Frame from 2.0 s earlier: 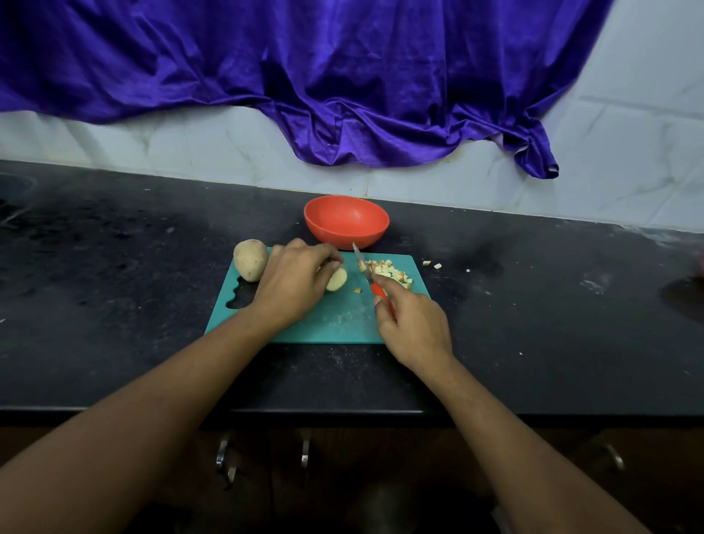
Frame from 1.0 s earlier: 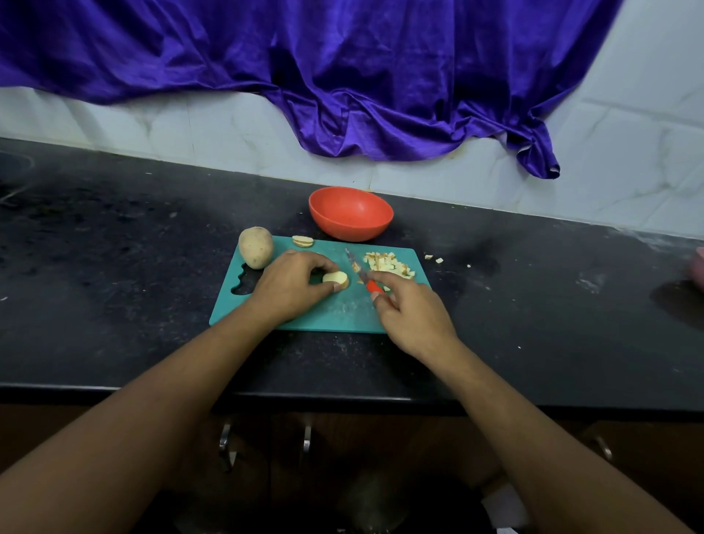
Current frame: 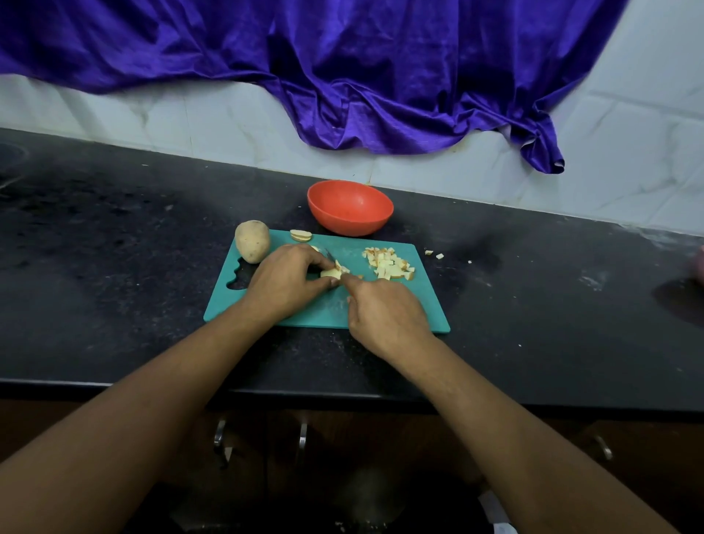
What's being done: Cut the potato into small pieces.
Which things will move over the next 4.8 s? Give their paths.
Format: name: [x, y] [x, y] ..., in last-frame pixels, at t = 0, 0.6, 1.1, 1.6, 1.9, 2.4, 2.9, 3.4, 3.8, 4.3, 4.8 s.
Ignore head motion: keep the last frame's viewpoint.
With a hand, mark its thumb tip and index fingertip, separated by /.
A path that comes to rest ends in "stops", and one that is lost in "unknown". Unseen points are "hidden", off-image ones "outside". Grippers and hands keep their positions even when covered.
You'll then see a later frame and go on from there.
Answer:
knife with orange handle: [339, 272] [371, 272] [345, 280] [338, 276] [353, 278] [330, 275] [343, 279] [329, 277] [339, 283] [331, 284] [381, 278]
stacked potato slices: [331, 274] [332, 275] [330, 275] [333, 273] [333, 276] [330, 276] [330, 277] [327, 275] [328, 278] [343, 274] [346, 275]
left hand: [336, 277]/[333, 263] [338, 275]/[338, 260] [335, 277]/[329, 267] [333, 276]/[329, 266] [334, 278]/[330, 268] [329, 276]/[327, 273] stops
right hand: [352, 294]/[342, 270] [379, 280]/[371, 258] [353, 293]/[343, 265] [353, 297]/[342, 268] [361, 286]/[351, 262] [346, 293]/[335, 266] [352, 287]/[341, 263] [342, 298]/[332, 267] [348, 291]/[337, 267] [339, 300]/[330, 270] [388, 286]/[378, 263]

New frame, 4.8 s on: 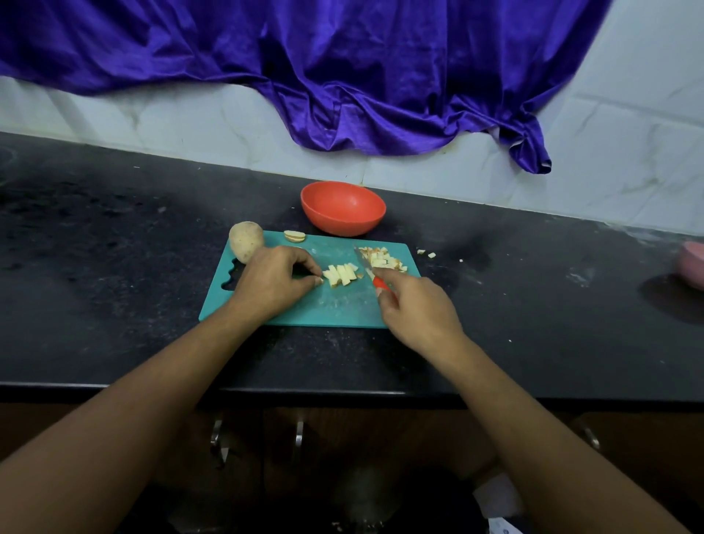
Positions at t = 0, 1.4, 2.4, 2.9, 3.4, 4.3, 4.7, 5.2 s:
knife with orange handle: [374, 276] [356, 277] [347, 279] [350, 272] [339, 271] [350, 278] [340, 269] [341, 264]
left hand: [319, 277]/[320, 273] [327, 280]/[336, 258] [331, 277]/[326, 262] stops
right hand: [381, 285]/[371, 262] [362, 284]/[352, 262] [355, 285]/[345, 262] [357, 282]/[347, 259] [343, 274]/[336, 254] [356, 283]/[346, 266] [345, 273]/[337, 254] [346, 267]/[340, 253]

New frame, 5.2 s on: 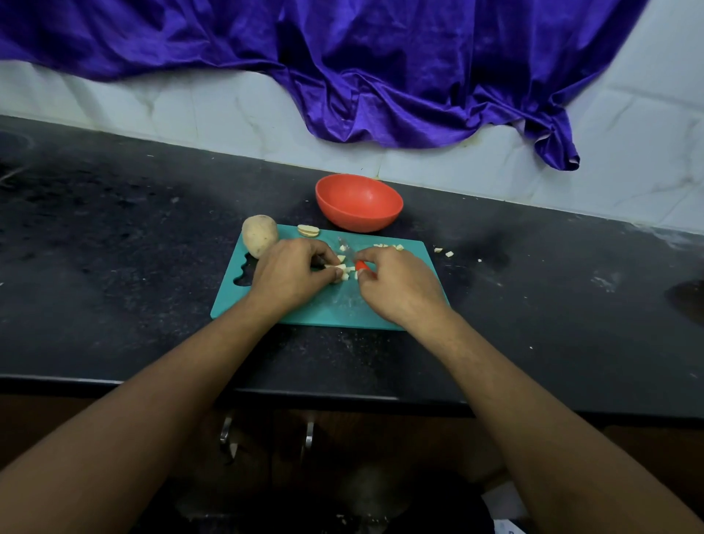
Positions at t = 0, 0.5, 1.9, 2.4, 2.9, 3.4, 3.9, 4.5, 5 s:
knife with orange handle: [356, 262] [355, 263] [351, 278] [347, 268] [342, 277] [354, 270] [337, 279] [337, 272] [348, 282]
left hand: [342, 269]/[336, 261] [341, 268]/[336, 264] [337, 276]/[337, 264] [338, 273]/[335, 262] [336, 273]/[334, 260] [336, 274]/[332, 265] [330, 272]/[330, 266] stops
right hand: [362, 265]/[355, 251] [361, 265]/[351, 249] [358, 285]/[348, 262] [355, 271]/[347, 251] [350, 289]/[340, 264] [360, 275]/[351, 256] [347, 292]/[336, 266] [344, 276]/[332, 256] [355, 289]/[346, 268]

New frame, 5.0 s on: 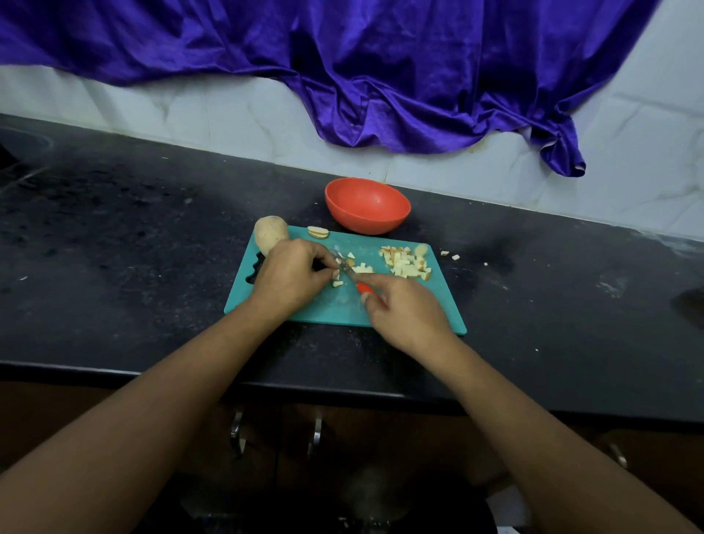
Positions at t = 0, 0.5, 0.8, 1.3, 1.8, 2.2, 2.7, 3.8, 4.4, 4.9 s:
knife with orange handle: [357, 282] [346, 271] [345, 278] [341, 281] [358, 275] [354, 281] [360, 286] [382, 270] [362, 267] [366, 277]
stacked potato slices: [339, 272] [337, 273] [339, 272] [351, 265] [351, 268] [358, 267] [362, 269] [366, 276] stops
left hand: [336, 271]/[338, 267] [333, 273]/[334, 271] [333, 271]/[334, 271] [329, 271]/[333, 270] [329, 270]/[333, 270] [348, 273]/[347, 265] [340, 268]/[342, 268] [352, 266]/[348, 262] [348, 265]/[349, 263] [343, 263]/[342, 265]
right hand: [365, 289]/[355, 269] [352, 275]/[345, 257] [349, 283]/[340, 264] [346, 283]/[337, 261] [365, 280]/[357, 264] [358, 286]/[349, 266] [368, 291]/[357, 269] [388, 276]/[382, 257] [367, 271]/[359, 256] [374, 284]/[361, 267]

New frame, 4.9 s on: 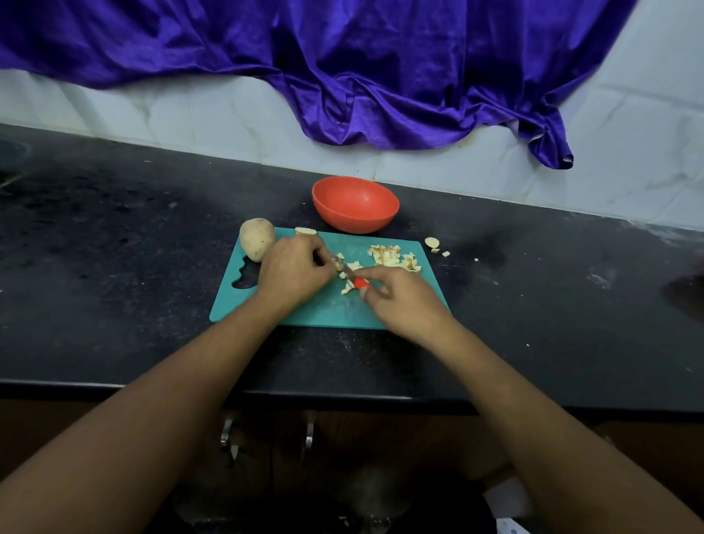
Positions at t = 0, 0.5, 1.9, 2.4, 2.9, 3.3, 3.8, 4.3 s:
knife with orange handle: [354, 277] [384, 282] [382, 282] [394, 269] [472, 271] [483, 268] [480, 262] [368, 271]
stacked potato slices: [349, 277] [349, 277] [381, 264] [380, 271] stops
left hand: [331, 264]/[330, 266] [323, 259]/[329, 246] [314, 247]/[326, 244] [346, 254]/[352, 248] [435, 238]/[437, 234] [445, 252]/[443, 244] [431, 232]/[441, 232] [337, 271]/[341, 263]
right hand: [363, 284]/[349, 267] [391, 288]/[381, 265] [391, 291]/[377, 265] [404, 280]/[392, 256] [477, 278]/[473, 262] [487, 275]/[484, 260] [484, 268]/[482, 252] [377, 281]/[369, 263]

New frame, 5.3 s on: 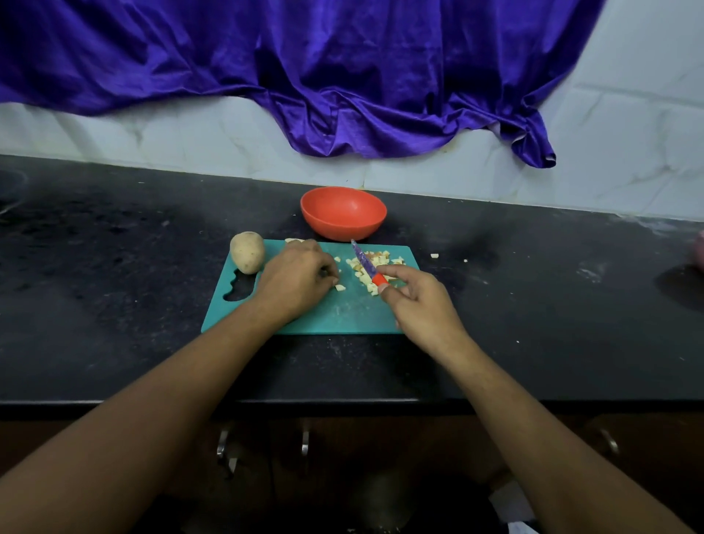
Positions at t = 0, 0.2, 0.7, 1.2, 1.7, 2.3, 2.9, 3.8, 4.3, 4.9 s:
knife with orange handle: [374, 274] [384, 271] [385, 274] [352, 277] [361, 282] [332, 281] [347, 281] [340, 286] [322, 288] [349, 282]
small round potato end slice: hidden hidden hidden [312, 279] [323, 279] [321, 279] [321, 280] [318, 281] [317, 279] [326, 279]
left hand: [333, 277]/[336, 276] [344, 271]/[346, 272] [362, 274]/[362, 270] [316, 279]/[306, 271] [327, 275]/[321, 269] [321, 276]/[319, 272] [322, 276]/[318, 274] [317, 277]/[315, 277] [311, 276]/[314, 279] [311, 277]/[315, 267]
right hand: [381, 284]/[372, 269] [392, 281]/[383, 263] [392, 282]/[384, 263] [359, 286]/[351, 267] [368, 291]/[360, 272] [339, 287]/[327, 268] [355, 286]/[342, 269] [346, 291]/[334, 271] [328, 292]/[317, 266] [356, 291]/[345, 265]

